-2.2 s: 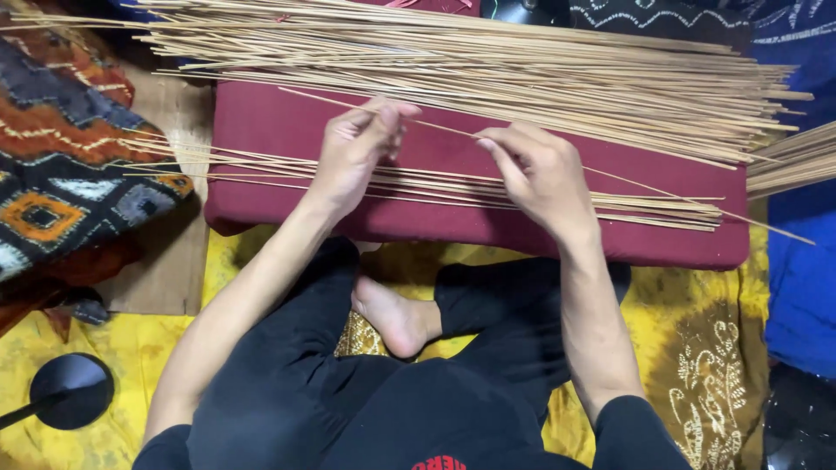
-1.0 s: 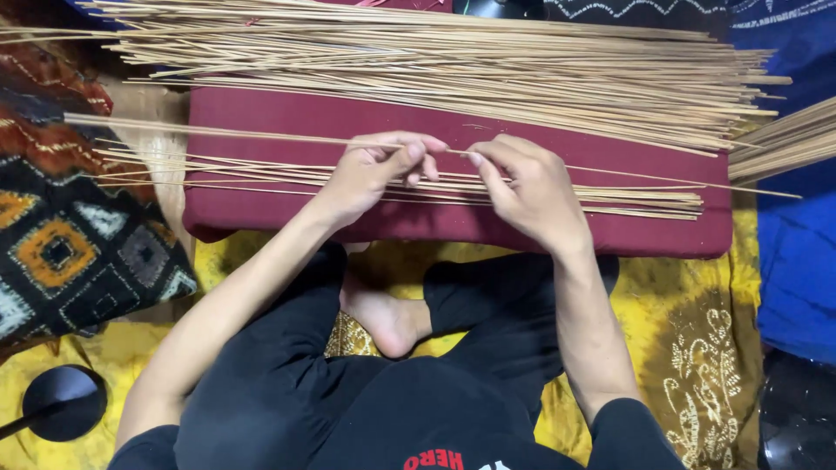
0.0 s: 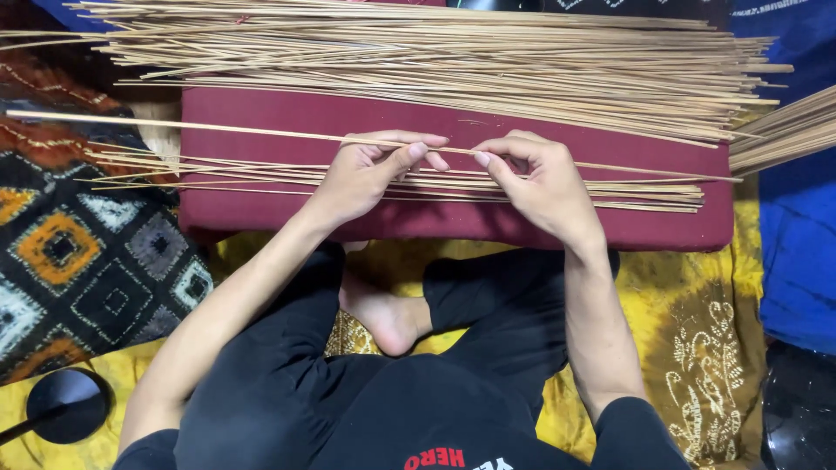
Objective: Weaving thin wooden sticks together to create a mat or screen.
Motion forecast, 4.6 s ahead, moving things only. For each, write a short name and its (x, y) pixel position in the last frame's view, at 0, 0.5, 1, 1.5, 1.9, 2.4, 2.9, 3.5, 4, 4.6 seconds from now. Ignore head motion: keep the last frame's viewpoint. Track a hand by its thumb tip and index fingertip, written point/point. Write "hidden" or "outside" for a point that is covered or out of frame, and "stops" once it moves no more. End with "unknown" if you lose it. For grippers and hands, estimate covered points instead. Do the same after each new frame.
thin wooden stick: (375, 142) (366, 145) (373, 138) (380, 145) (379, 146) (348, 148) (338, 152) (342, 149) (320, 164) (312, 164)
left hand: (423, 150)/(442, 139) (425, 151)/(447, 140) (423, 145)/(444, 138) (426, 150)/(445, 142) (428, 152)/(447, 142) (440, 164)/(457, 159) (454, 163)/(467, 158) (467, 163)/(470, 154) (473, 180)/(475, 171) (489, 176)/(490, 167)
right hand: (485, 160)/(472, 159) (480, 156)/(471, 154) (472, 155)/(471, 159) (476, 156)/(474, 159) (474, 156)/(473, 160) (479, 168)/(462, 169) (496, 167)/(483, 166) (517, 169)/(505, 167) (495, 180)/(487, 175) (497, 177)/(490, 174)

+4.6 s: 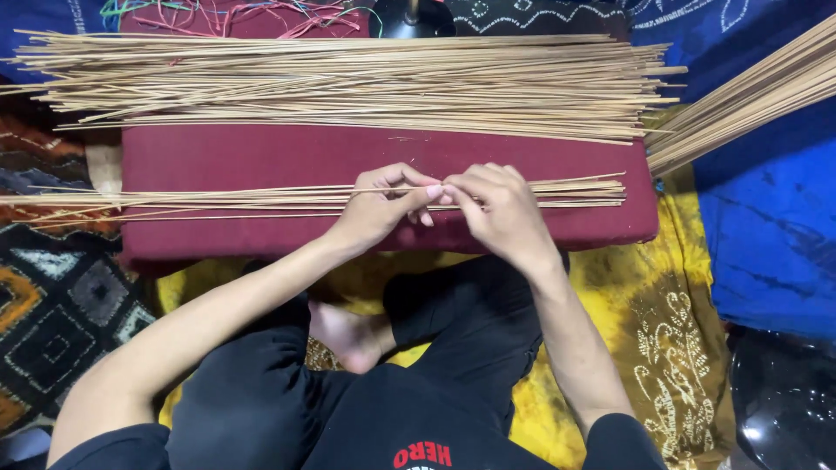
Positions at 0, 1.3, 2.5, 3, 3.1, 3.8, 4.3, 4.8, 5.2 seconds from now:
thin wooden stick: (268, 193) (258, 184) (278, 133) hidden hidden hidden hidden hidden hidden
thin wooden stick: hidden hidden hidden hidden hidden (320, 176) (349, 149) (341, 170) (328, 189)
left hand: (439, 192)/(441, 183) (447, 196)/(447, 185) (413, 170)/(420, 120) (416, 200)/(414, 199) (417, 207)/(413, 200) (413, 214)/(412, 198) (429, 178)/(436, 142) (412, 165)/(419, 169) (414, 181)/(413, 179)
right hand: (448, 191)/(441, 190) (464, 194)/(459, 192) (606, 156)/(588, 170) (502, 174)/(502, 166) (468, 183)/(469, 176) (467, 163)/(463, 163) (470, 160)/(467, 165) (489, 155)/(484, 163) (483, 156)/(481, 162)

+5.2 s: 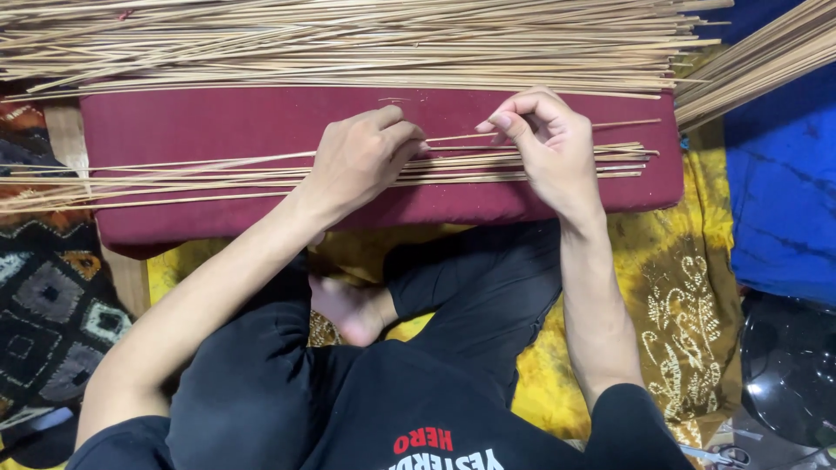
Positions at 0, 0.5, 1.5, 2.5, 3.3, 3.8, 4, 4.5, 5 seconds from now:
thin wooden stick: (320, 153) (319, 156) (370, 147) (341, 155) hidden hidden hidden hidden hidden
small bundle of thin wooden sticks: (313, 175) (313, 175) (313, 175) (313, 175) (317, 175) (331, 179) (334, 179) (360, 182) (349, 186)
left hand: (415, 143)/(414, 141) (420, 149)/(419, 144) (354, 69)/(353, 74) (371, 89)/(349, 90) (391, 190)/(388, 144) (389, 182)/(391, 166) (385, 178)/(392, 162) (454, 177)/(424, 182) (460, 178)/(420, 183)
right hand: (493, 114)/(490, 122) (482, 107)/(482, 106) (487, 148)/(486, 141) (459, 160)/(457, 153) (479, 180)/(475, 145) (490, 177)/(487, 160) (489, 170)/(485, 163) (525, 142)/(532, 125) (686, 151)/(648, 101)

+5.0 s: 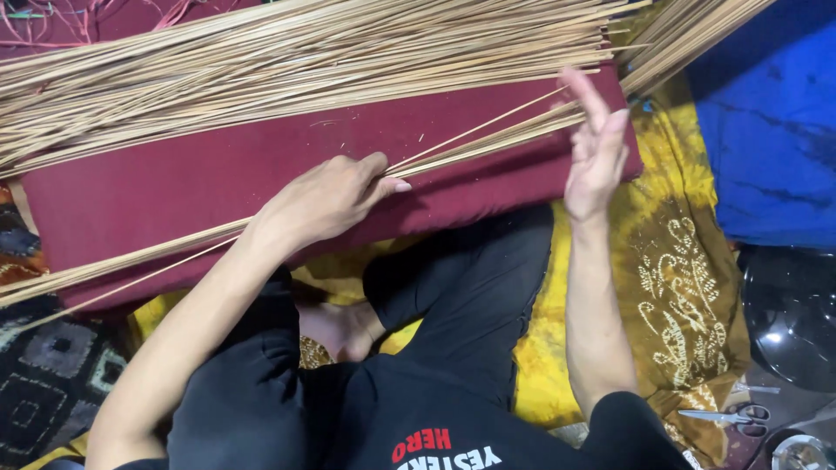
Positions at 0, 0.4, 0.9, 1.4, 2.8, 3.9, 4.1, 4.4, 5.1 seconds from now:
small bundle of thin wooden sticks: (281, 215) (264, 216) (261, 220) (269, 225) (257, 229) (251, 229) (246, 237) (263, 218) (265, 222)
left hand: (402, 185)/(364, 197) (410, 183)/(370, 191) (418, 180)/(387, 197) (425, 195)/(402, 199) (407, 181)/(397, 187) (418, 192)/(413, 191) (423, 201)/(413, 205) (402, 187)/(391, 187) (372, 189)/(376, 174)
right hand: (619, 122)/(576, 75) (621, 139)/(604, 80) (568, 143)/(583, 88) (457, 164)/(446, 159) (547, 142)/(550, 93) (433, 193)/(416, 156) (431, 202)/(412, 164) (477, 168)/(468, 145) (460, 167)/(445, 149)

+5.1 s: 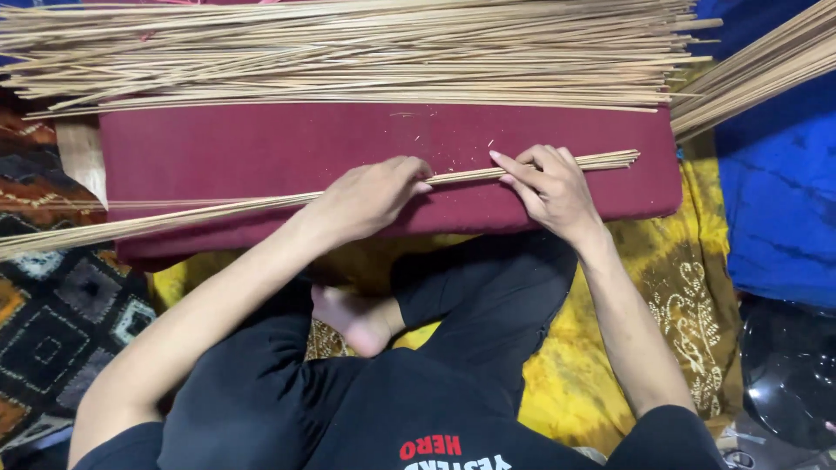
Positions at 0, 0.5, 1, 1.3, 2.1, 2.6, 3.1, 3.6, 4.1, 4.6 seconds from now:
thin wooden stick: hidden hidden hidden hidden (395, 65) (327, 152) (245, 183) (255, 178) (250, 182) (260, 173)
left hand: (421, 184)/(424, 171) (406, 182)/(403, 183) (400, 177)/(402, 173) (417, 153)/(413, 142) (417, 74)/(417, 46) (397, 154)/(412, 152) (428, 172)/(436, 176) (428, 155)/(424, 171) (459, 158)/(446, 166) (455, 163)/(460, 164)
right hand: (502, 177)/(492, 158) (498, 177)/(489, 162) (496, 181)/(486, 162) (513, 145)/(508, 115) (505, 71)/(508, 64) (499, 143)/(485, 139) (483, 160)/(464, 154) (505, 155)/(501, 148) (541, 139)/(529, 151) (508, 168)/(501, 160)

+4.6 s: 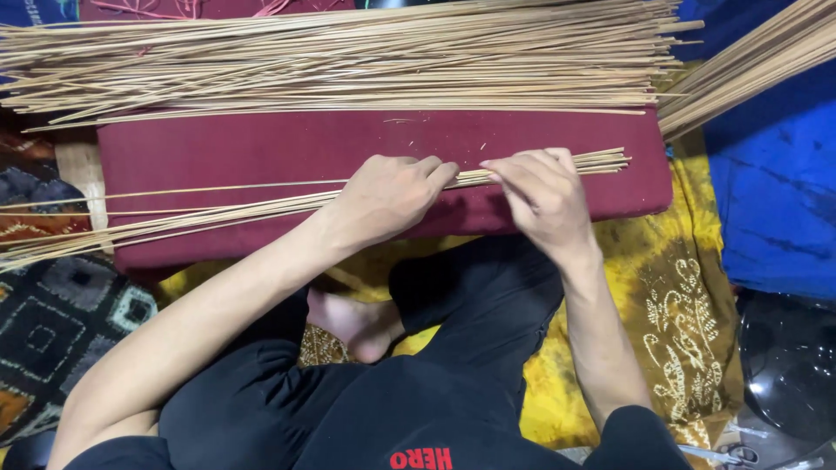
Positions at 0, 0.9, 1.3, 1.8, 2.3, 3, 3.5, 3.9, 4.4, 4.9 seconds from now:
thin wooden stick: (242, 188) (263, 171) (308, 166) (322, 171) (347, 176) (358, 175) (382, 176) (375, 177) (394, 171) (413, 171)
left hand: (438, 172)/(444, 173) (433, 172)/(434, 172) (424, 167)/(427, 167) (422, 173)/(429, 173) (419, 175)/(423, 181) (427, 187)/(410, 192) (410, 179)/(429, 191) (423, 185)/(401, 193) (413, 176)/(427, 174) (400, 173)/(411, 183)
right hand: (491, 176)/(483, 168) (505, 172)/(497, 166) (509, 171)/(500, 161) (474, 171)/(468, 163) (472, 174)/(467, 170) (468, 178)/(461, 175) (492, 173)/(485, 172) (474, 177)/(471, 175) (481, 172)/(477, 172) (472, 172)/(477, 174)

